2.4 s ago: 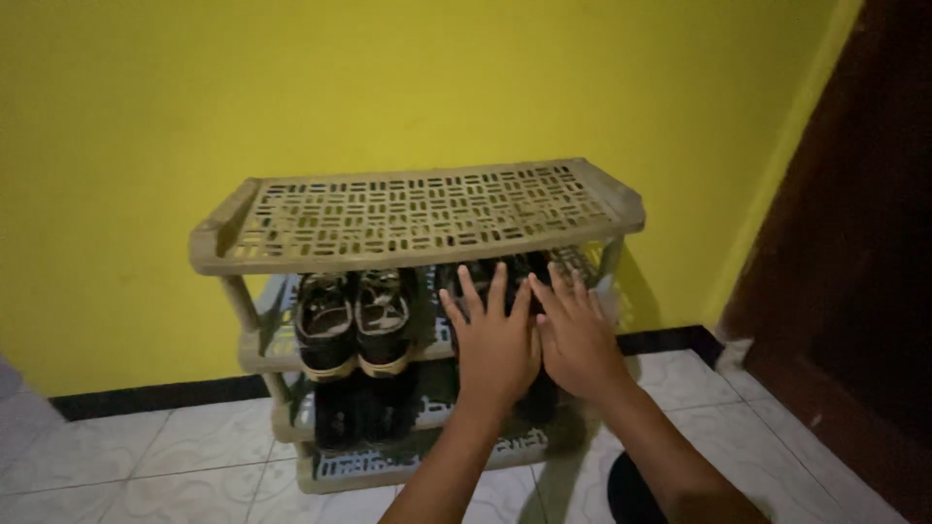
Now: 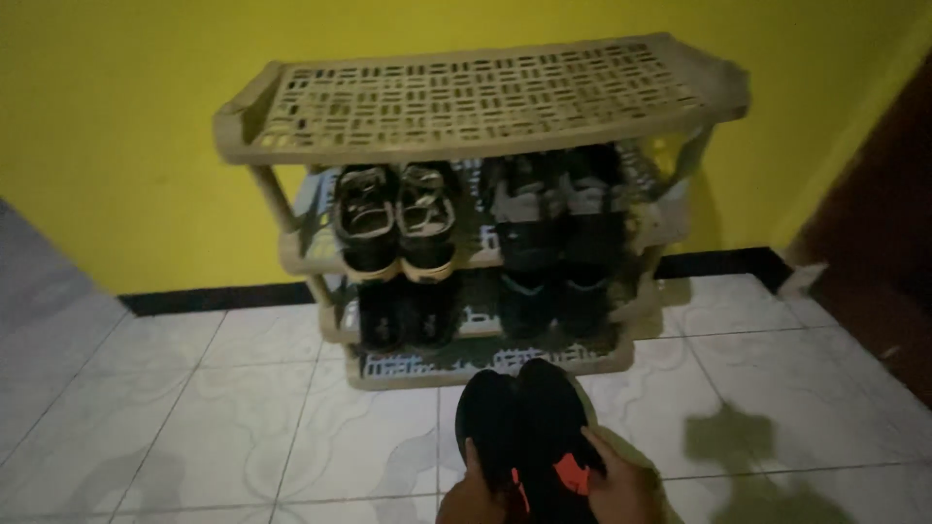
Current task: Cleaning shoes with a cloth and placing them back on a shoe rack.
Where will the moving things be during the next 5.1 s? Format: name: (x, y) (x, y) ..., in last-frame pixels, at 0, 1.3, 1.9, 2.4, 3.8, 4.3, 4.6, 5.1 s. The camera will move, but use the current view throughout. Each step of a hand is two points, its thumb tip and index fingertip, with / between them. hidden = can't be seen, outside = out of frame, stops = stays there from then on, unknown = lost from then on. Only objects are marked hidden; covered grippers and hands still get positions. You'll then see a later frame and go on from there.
black sneaker with orange tongue tab: hidden (479, 457) (478, 460) (474, 456) (444, 450) (526, 453) stops
black sneaker with orange tongue tab: (559, 441) (476, 422) (482, 435) (480, 509) stops
white checkered cloth: hidden (632, 486) (632, 486) (615, 486) (622, 457) (608, 465) (593, 472) (572, 466)
right hand: (598, 467)/(585, 430) (563, 465)/(558, 429) (560, 470)/(557, 435) (598, 510)/(604, 461) (626, 486)/(630, 437) (611, 457)/(609, 434) (593, 461)/(588, 446) (551, 475)/(552, 451)

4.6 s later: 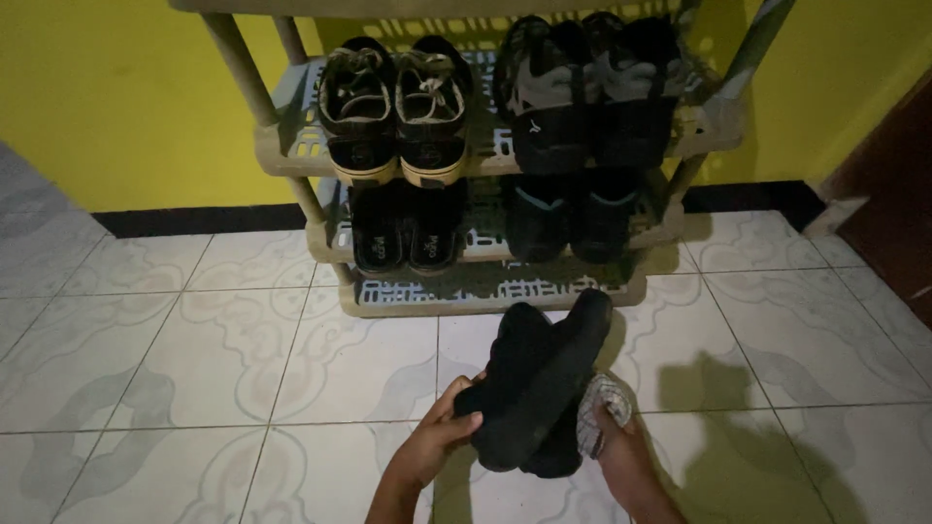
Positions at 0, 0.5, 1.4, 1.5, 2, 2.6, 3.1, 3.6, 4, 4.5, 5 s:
black sneaker with orange tongue tab: (536, 386) (530, 384) (524, 372) (527, 376) (525, 369) (539, 376) (548, 374) (537, 382) (540, 388) (537, 388) (544, 377)
white checkered cloth: (603, 410) (581, 404) (572, 403) (575, 409) (587, 401) (628, 365) (521, 415) (656, 360) (584, 383) (591, 382) (522, 425)
left hand: (480, 413)/(482, 398) (467, 412)/(467, 397) (478, 396)/(451, 360) (482, 401)/(452, 359) (476, 384)/(444, 351) (493, 392)/(463, 340) (485, 397)/(464, 345) (489, 394)/(465, 347) stops
right hand: (603, 400)/(597, 384) (557, 412)/(558, 390) (545, 411)/(557, 388) (547, 413)/(558, 391) (560, 399)/(565, 385) (637, 384)/(660, 340) (537, 448)/(505, 391) (648, 380)/(673, 333) (588, 413)/(580, 352) (600, 418)/(583, 357) (519, 445)/(511, 404)

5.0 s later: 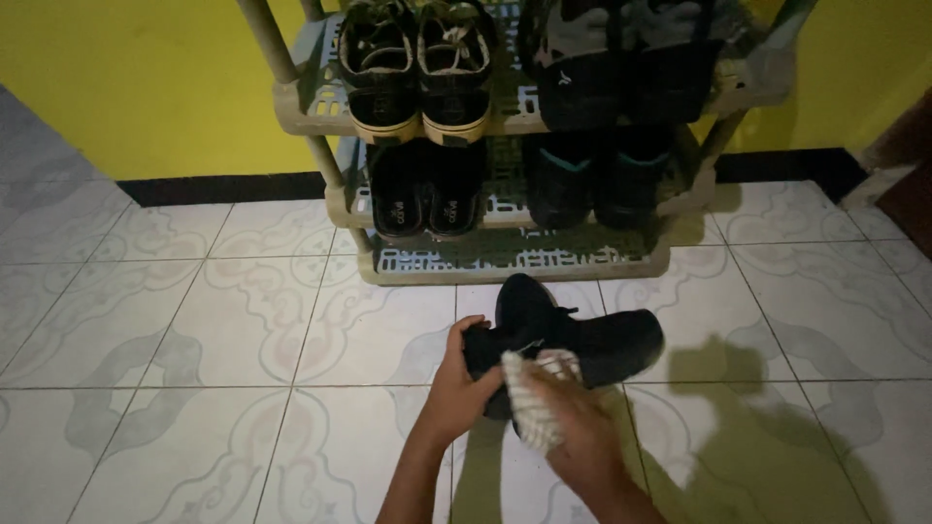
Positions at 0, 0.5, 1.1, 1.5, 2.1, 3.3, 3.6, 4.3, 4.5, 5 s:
black sneaker with orange tongue tab: (561, 348) (552, 352) (558, 353) (552, 356) (542, 352) (555, 345) stops
white checkered cloth: (537, 394) (631, 345) (565, 386) (602, 350) (598, 360) (578, 347) (574, 353) (579, 357) stops
left hand: (507, 367)/(482, 320) (504, 360)/(479, 321) (489, 345)/(479, 322) (488, 340)/(479, 314) (485, 337)/(481, 310) (533, 395)/(547, 360) (555, 408)/(547, 369) (552, 390)/(528, 378) (549, 388)/(523, 374) (546, 387)/(522, 373)
right hand: (534, 416)/(526, 374) (640, 368)/(632, 318) (538, 422)/(529, 372) (613, 382)/(602, 330) (619, 347)/(600, 335) (599, 352)/(594, 326) (596, 353)/(587, 332) (598, 366)/(603, 342) (596, 376)/(582, 354) (591, 365)/(583, 348)

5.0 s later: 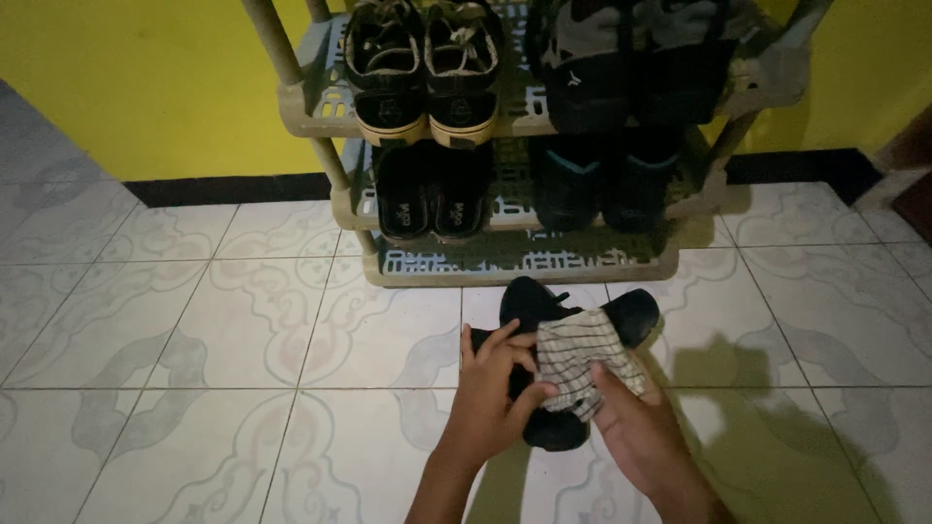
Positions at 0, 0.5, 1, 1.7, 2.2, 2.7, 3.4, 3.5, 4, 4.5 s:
black sneaker with orange tongue tab: (561, 344) (562, 339) (563, 338) (561, 353) (574, 353) (570, 364) stops
white checkered cloth: (585, 361) (579, 367) (579, 382) (614, 357) (558, 395) (619, 360) (629, 367) (631, 367) (631, 368) (612, 356)
left hand: (553, 389)/(530, 374) (551, 397)/(542, 364) (559, 398)/(549, 369) (546, 407)/(519, 328) (544, 412)/(527, 331) (549, 412)/(534, 337) (552, 414)/(536, 338) (553, 414)/(537, 338) (552, 412)/(536, 336) (548, 400)/(534, 334)
right hand: (599, 366)/(591, 349) (590, 380)/(590, 353) (567, 393)/(571, 357) (622, 373)/(628, 333) (573, 410)/(560, 358) (627, 386)/(620, 341) (620, 400)/(623, 357) (619, 400)/(624, 358) (631, 396)/(644, 348) (636, 386)/(624, 331)

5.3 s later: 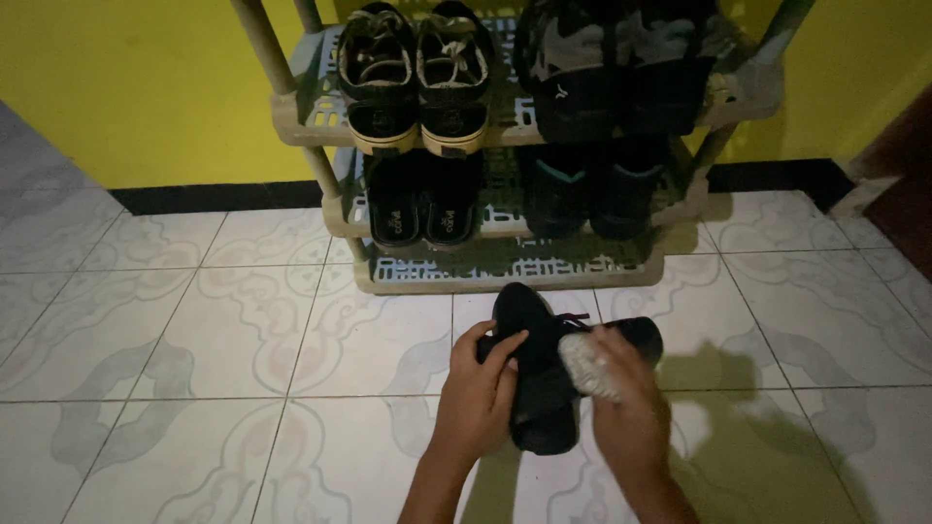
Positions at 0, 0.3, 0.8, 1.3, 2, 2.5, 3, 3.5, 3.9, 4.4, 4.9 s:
white checkered cloth: (587, 364) (593, 347) (573, 339) (575, 338) (521, 387) (604, 342) (518, 380) (588, 344) (505, 392) (616, 330) (523, 400)
left hand: (511, 366)/(521, 336) (509, 363)/(519, 334) (506, 357)/(516, 330) (506, 355)/(515, 327) (502, 361)/(497, 322) (507, 362)/(495, 336) (501, 373)/(490, 339) (510, 367)/(497, 340) (503, 376)/(486, 337) (516, 370)/(497, 344) (502, 384)/(488, 351)
right hand: (598, 381)/(596, 342) (606, 366)/(605, 321) (578, 354)/(589, 315) (586, 357)/(587, 316) (537, 406)/(532, 362) (617, 355)/(619, 323) (524, 397)/(524, 357) (586, 372)/(583, 320) (521, 411)/(512, 358) (615, 360)/(615, 312) (536, 420)/(521, 373)

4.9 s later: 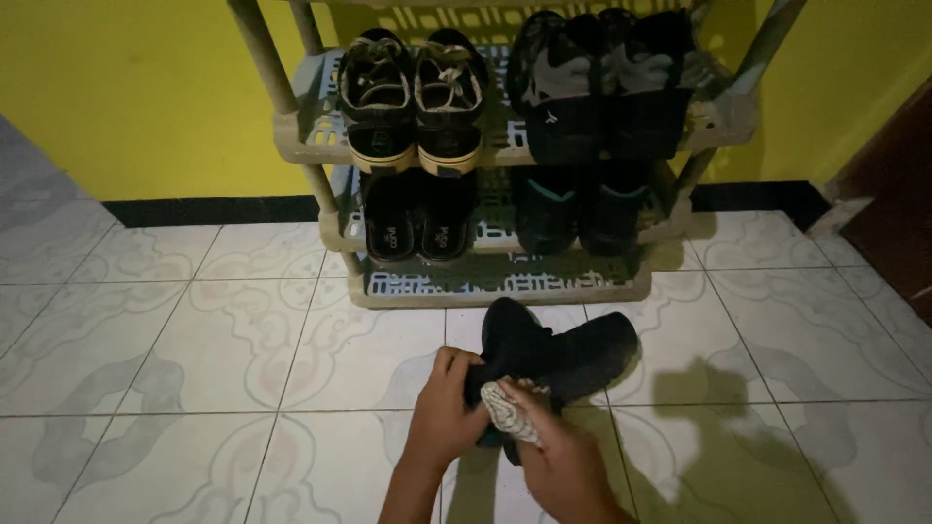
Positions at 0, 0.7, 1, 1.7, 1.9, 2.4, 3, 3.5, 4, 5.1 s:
black sneaker with orange tongue tab: (552, 368) (480, 339) (454, 347) (434, 365) (439, 375) (463, 374) stops
white checkered cloth: (511, 410) (639, 385) (620, 387) (523, 433) (521, 436) (523, 438) (564, 392) (525, 311) (523, 350) (534, 360)
left hand: (491, 395)/(478, 363) (445, 367)/(418, 360) (432, 379)/(406, 378) (453, 405)/(440, 404) (459, 408)/(449, 402) (486, 412)/(478, 411) (523, 412)/(493, 384) (519, 416)/(501, 378) (519, 409)/(507, 364) (518, 404)/(507, 366)
right hand: (523, 430)/(510, 384) (644, 389)/(649, 379) (615, 400)/(621, 376) (543, 463)/(517, 407) (545, 460)/(516, 411) (539, 460)/(515, 412) (553, 405)/(559, 380) (539, 324)/(526, 296) (528, 368)/(508, 344) (542, 368)/(529, 348)

